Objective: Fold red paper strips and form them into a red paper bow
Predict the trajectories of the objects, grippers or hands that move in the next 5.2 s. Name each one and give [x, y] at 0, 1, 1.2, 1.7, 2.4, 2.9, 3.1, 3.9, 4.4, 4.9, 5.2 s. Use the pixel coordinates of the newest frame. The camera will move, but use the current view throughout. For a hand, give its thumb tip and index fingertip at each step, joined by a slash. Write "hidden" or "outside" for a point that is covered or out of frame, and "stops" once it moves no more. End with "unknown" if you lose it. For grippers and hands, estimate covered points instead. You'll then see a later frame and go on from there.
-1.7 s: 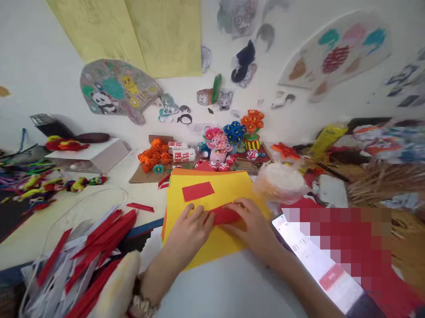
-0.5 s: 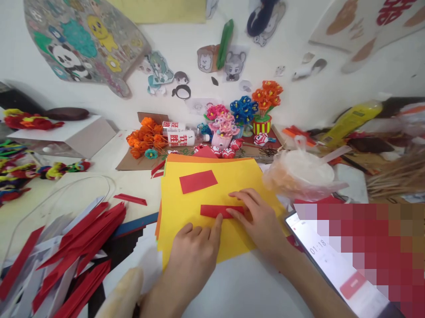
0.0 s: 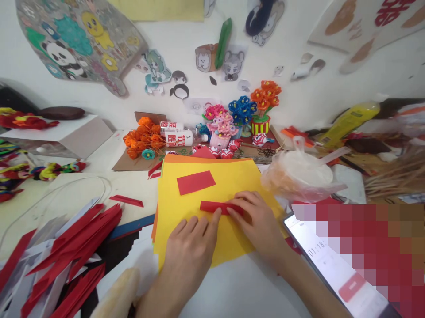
red paper rectangle: [222, 208] [220, 222] [220, 220] [221, 219] [219, 212] stops
left hand: [210, 226]/[220, 210] [212, 212]/[213, 215] [209, 213]/[215, 213] [204, 216]/[213, 214] [207, 218]/[217, 210] [204, 215]/[219, 208] [206, 214]/[219, 208] [202, 220]/[217, 209] [202, 223]/[217, 215] [202, 222]/[218, 215] [197, 223]/[217, 217]
right hand: [232, 207]/[226, 206] [223, 232]/[221, 209] [237, 212]/[228, 214] [237, 223]/[224, 224] [240, 217]/[224, 213] [237, 219]/[227, 217] [238, 221]/[225, 219] [235, 220]/[224, 219] [254, 208]/[236, 204] [242, 221]/[221, 210] [245, 218]/[221, 210]

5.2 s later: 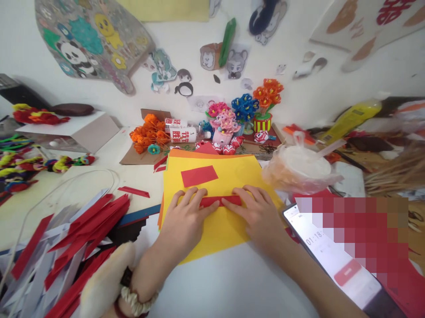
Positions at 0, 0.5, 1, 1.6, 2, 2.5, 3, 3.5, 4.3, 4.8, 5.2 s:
red paper rectangle: [221, 201] [220, 202] [220, 201] [220, 200] [220, 201] [220, 201] [218, 205] [219, 207] [214, 220] stops
left hand: [200, 212]/[219, 207] [186, 201]/[199, 205] [192, 205]/[211, 198] [197, 209]/[217, 197] [197, 208]/[216, 197] [196, 208]/[215, 198] [211, 208]/[209, 202] [214, 214]/[207, 212] [208, 202]/[207, 205] [205, 199]/[205, 205] [209, 204]/[215, 199]
right hand: [245, 208]/[223, 201] [249, 213]/[223, 202] [252, 213]/[223, 202] [250, 214]/[223, 202] [245, 207]/[222, 196] [264, 206]/[245, 196] [245, 208]/[222, 200] [255, 202]/[235, 195] [234, 218]/[214, 213] [236, 217]/[215, 214] [233, 214]/[214, 204]

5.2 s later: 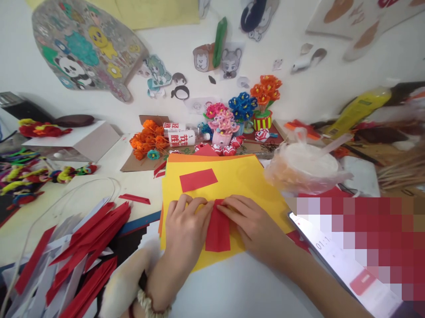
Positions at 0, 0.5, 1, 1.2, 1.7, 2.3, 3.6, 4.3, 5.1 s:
left hand: [210, 209]/[216, 204] [207, 213]/[215, 205] [206, 214]/[215, 208] [208, 213]/[215, 210] [206, 213]/[215, 208] [205, 214]/[214, 210] [212, 218]/[214, 212] [210, 221]/[217, 212] [211, 223]/[217, 214]
right hand: [235, 219]/[216, 209] [235, 214]/[220, 203] [233, 216]/[218, 202] [233, 216]/[217, 202] [232, 215]/[217, 202] [231, 217]/[216, 202] [238, 204]/[230, 202] [233, 215]/[221, 206] [229, 220]/[221, 207]

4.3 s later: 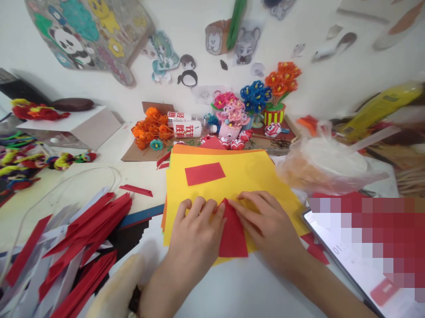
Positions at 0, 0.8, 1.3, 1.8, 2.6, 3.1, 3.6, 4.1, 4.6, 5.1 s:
right hand: [242, 213]/[229, 202] [238, 217]/[229, 202] [243, 218]/[231, 201] [241, 223]/[231, 205] [238, 221]/[230, 205] [237, 221]/[229, 207] [238, 222]/[229, 211] stops

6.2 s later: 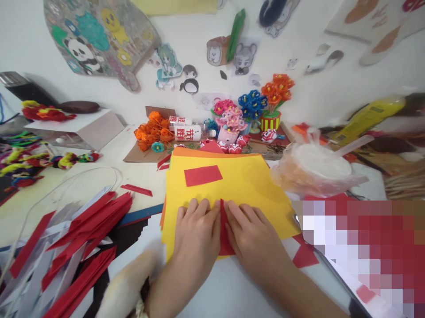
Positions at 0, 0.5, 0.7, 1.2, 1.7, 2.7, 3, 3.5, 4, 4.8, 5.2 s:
left hand: [218, 215]/[220, 216] [214, 213]/[219, 214] [214, 212]/[221, 211] [213, 212]/[220, 208] [214, 215]/[218, 213] [211, 209]/[216, 200] [213, 212]/[220, 204] [218, 212]/[221, 203] stops
right hand: [233, 223]/[224, 212] [233, 223]/[224, 211] [232, 222]/[224, 213] [235, 223]/[225, 206] [237, 223]/[224, 208] [235, 223]/[224, 208] [238, 220]/[226, 204] [237, 219]/[228, 203] [238, 221]/[226, 209] [236, 218]/[226, 201] [235, 219]/[224, 200]

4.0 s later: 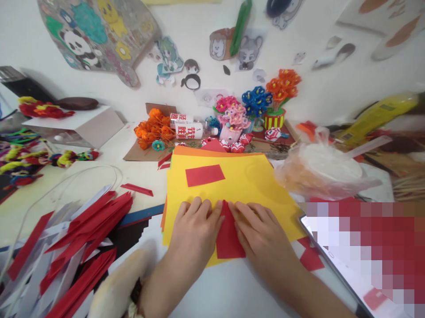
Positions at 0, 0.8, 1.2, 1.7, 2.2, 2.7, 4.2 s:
red paper rectangle: [228, 231] [228, 231] [227, 231] [227, 231] [227, 231] [229, 233] [238, 281]
left hand: [219, 215]/[222, 204] [221, 215]/[222, 206] [220, 215]/[221, 206] [219, 215]/[221, 205] [215, 216]/[224, 202] [218, 216]/[225, 204] [240, 236]/[235, 239]
right hand: [241, 223]/[229, 210] [239, 220]/[228, 202] [238, 221]/[226, 202] [238, 220]/[228, 203] [240, 221]/[229, 206] [248, 228]/[236, 213] [239, 244]/[239, 248]

